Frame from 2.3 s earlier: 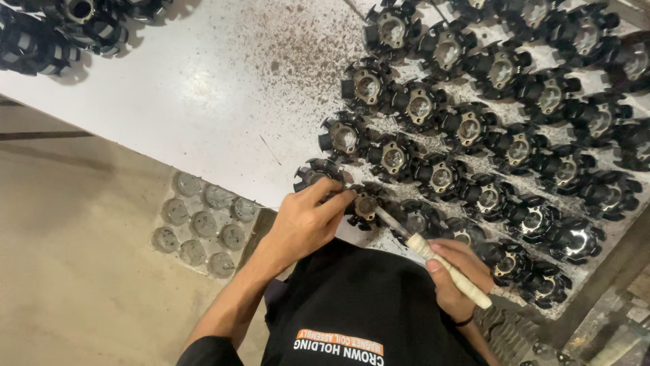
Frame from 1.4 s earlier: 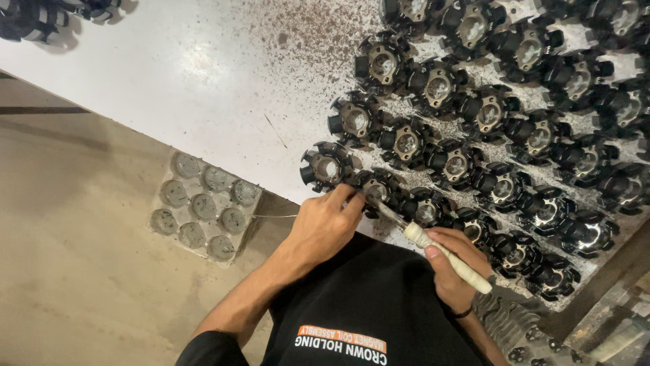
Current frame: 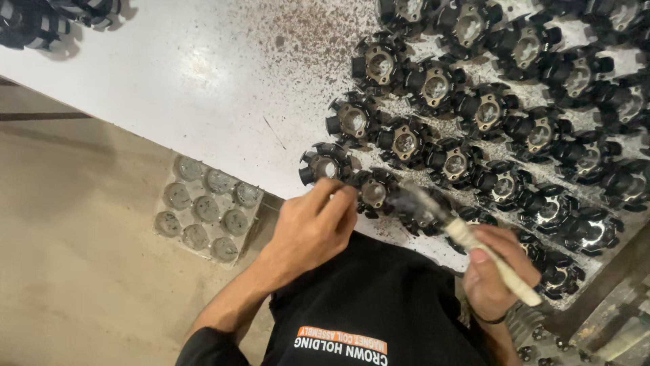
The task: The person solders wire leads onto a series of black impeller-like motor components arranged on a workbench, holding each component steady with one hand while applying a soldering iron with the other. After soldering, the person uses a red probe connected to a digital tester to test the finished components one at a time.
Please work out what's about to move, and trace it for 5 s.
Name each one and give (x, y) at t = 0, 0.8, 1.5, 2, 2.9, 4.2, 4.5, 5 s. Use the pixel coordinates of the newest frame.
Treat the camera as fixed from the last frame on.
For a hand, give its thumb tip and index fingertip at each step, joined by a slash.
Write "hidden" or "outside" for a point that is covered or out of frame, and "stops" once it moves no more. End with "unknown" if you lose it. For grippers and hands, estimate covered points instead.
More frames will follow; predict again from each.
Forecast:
cream-handled soldering iron: (472, 244) (460, 284) (459, 284) (466, 282) (493, 246) (494, 235) (493, 235) (533, 192)
thin solder wire: (282, 211) (332, 216) (331, 217) (331, 218) (355, 184) hidden hidden hidden
left hand: (352, 207)/(354, 196) (393, 230)/(405, 217) (390, 230)/(405, 216) (390, 229)/(406, 216) (422, 178)/(451, 157) (420, 177)/(436, 165) (425, 177)/(435, 165) (469, 154)/(507, 134)
right hand: (477, 252)/(475, 237) (463, 286)/(466, 273) (466, 284)/(465, 271) (466, 284)/(466, 274) (496, 248)/(499, 238) (500, 238)/(502, 227) (498, 239)/(498, 229) (538, 192)/(543, 185)

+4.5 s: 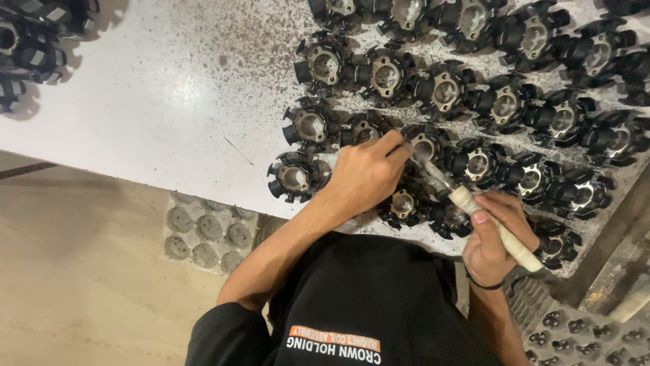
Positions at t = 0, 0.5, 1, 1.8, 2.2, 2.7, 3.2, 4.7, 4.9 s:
cream-handled soldering iron: (476, 211) (508, 162) (494, 151) (499, 146) (497, 147) (556, 140) (530, 70) stops
left hand: (398, 164)/(406, 151) (415, 144)/(443, 119) (409, 100)/(424, 90) (416, 96)/(421, 94) (418, 95)/(425, 87) (424, 94)/(434, 78) outside (439, 10)/(440, 11) (438, 11)/(438, 11)
right hand: (482, 215)/(481, 205) (512, 162)/(517, 153) (497, 152)/(499, 143) (500, 150)/(503, 139) (502, 148)/(505, 139) (568, 141)/(571, 128) (537, 65)/(536, 55) stops

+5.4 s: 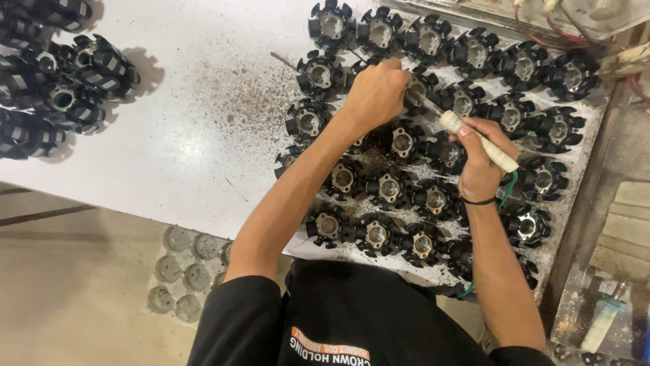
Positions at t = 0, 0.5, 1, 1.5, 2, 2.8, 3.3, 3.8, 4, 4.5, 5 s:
cream-handled soldering iron: (463, 130) (484, 76) (471, 77) (475, 68) (478, 69) (483, 67) (523, 91) (514, 97) (513, 99) stops
thin solder wire: (360, 57) (329, 186) hidden hidden hidden hidden hidden (449, 52) (450, 51) stops
left hand: (396, 87)/(398, 87) outside (402, 37)/(408, 38) (404, 37)/(413, 33) (405, 36)/(412, 34) (406, 36)/(410, 33) outside (439, 52)/(448, 50) (444, 50)/(449, 49) (443, 48)/(455, 47) (448, 48)/(456, 47)
right hand: (466, 128)/(465, 122) (483, 72)/(484, 65) (472, 75)/(473, 69) (480, 66)/(479, 60) (482, 66)/(482, 59) (494, 66)/(497, 56) (529, 89)/(531, 81) (513, 95)/(514, 87) (512, 95)/(514, 87) stops

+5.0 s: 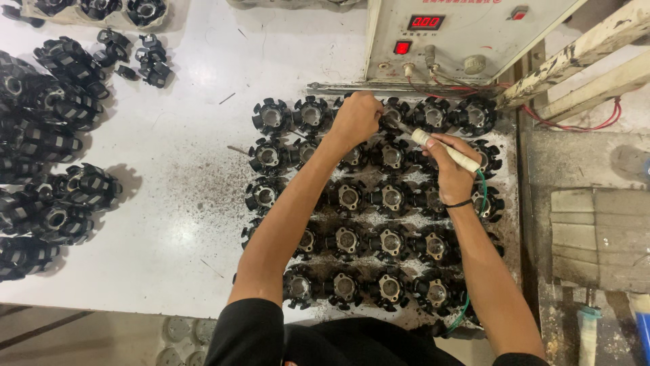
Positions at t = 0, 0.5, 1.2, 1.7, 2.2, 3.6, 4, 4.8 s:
cream-handled soldering iron: (433, 143) (435, 143) (467, 143) (441, 189) (441, 184) (441, 186) (439, 185) (441, 234)
thin solder wire: (381, 113) (381, 113) (381, 138) (380, 156) hidden hidden hidden (380, 195)
left hand: (375, 113)/(382, 111) (376, 114)/(380, 113) (375, 121)/(374, 120) (372, 158)/(377, 156) (377, 159)/(377, 157) (377, 158)/(378, 157) (377, 156)/(380, 153) (373, 204)/(378, 198)
right hand: (432, 142)/(432, 136) (435, 141)/(437, 134) (464, 146)/(464, 138) (438, 186)/(440, 177) (442, 185)/(441, 175) (441, 187)/(442, 177) (438, 188)/(439, 177) (441, 236)/(442, 226)

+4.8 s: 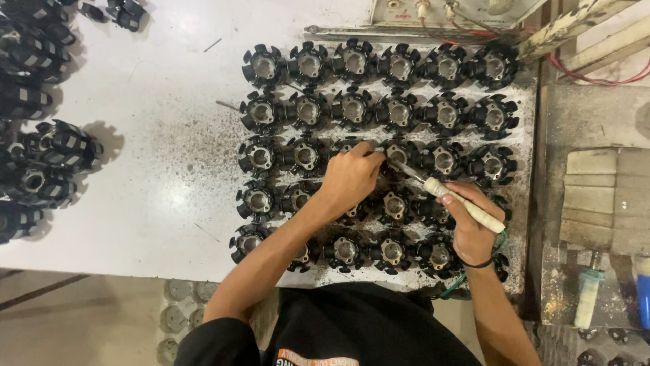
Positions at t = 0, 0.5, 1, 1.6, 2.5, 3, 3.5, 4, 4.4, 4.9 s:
cream-handled soldering iron: (447, 195) (443, 198) (440, 203) (440, 203) (448, 206) outside (616, 299) (610, 288) stops
blue-handled soldering iron: (645, 285) (645, 285) (645, 285) (645, 285) (645, 285) (645, 285) (645, 285) (644, 316) (507, 314) (463, 249)
thin solder wire: (384, 155) (387, 159) hidden hidden (379, 168) (438, 308) (430, 308) (447, 314) (495, 323) (465, 280)
left hand: (376, 164)/(381, 158) (376, 169)/(384, 162) (379, 162)/(384, 158) (379, 164)/(383, 161) (373, 173)/(374, 164) (426, 304)/(432, 303) (420, 305)/(426, 303) (434, 310)/(444, 308) (479, 325)/(486, 321) (449, 273)/(460, 269)
right hand: (447, 198)/(448, 187) (446, 201)/(447, 191) (441, 206)/(442, 195) (444, 207)/(446, 197) (446, 208)/(449, 198) outside/(638, 362) (610, 312)/(612, 302) (625, 326)/(648, 333) (490, 324)/(515, 324) (474, 289)/(468, 238)

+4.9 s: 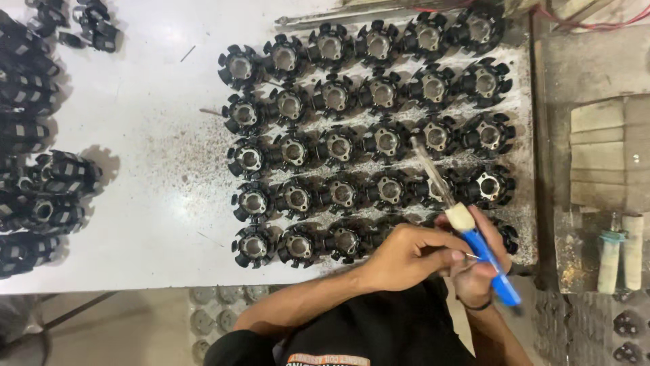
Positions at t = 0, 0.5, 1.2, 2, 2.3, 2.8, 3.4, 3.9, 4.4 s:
blue-handled soldering iron: (465, 225) (465, 250) (464, 237) (467, 235) (464, 237) (491, 270) (469, 297) stops
thin solder wire: (470, 256) (311, 245) (376, 201) (377, 200) (376, 202) (349, 233) (315, 272) (310, 284) (312, 284)
left hand: (453, 251)/(464, 246) (368, 208)/(374, 194) (369, 211)/(377, 199) (370, 211)/(375, 197) (370, 210)/(374, 197) (361, 236)/(367, 219) (374, 265)/(378, 249) stops
right hand: (481, 265)/(472, 213) (456, 251)/(457, 235) (453, 237)/(449, 221) (459, 237)/(456, 222) (457, 237)/(453, 223) (496, 269)/(483, 259) (460, 297)/(457, 277) (463, 296)/(459, 278) (466, 294)/(461, 279)

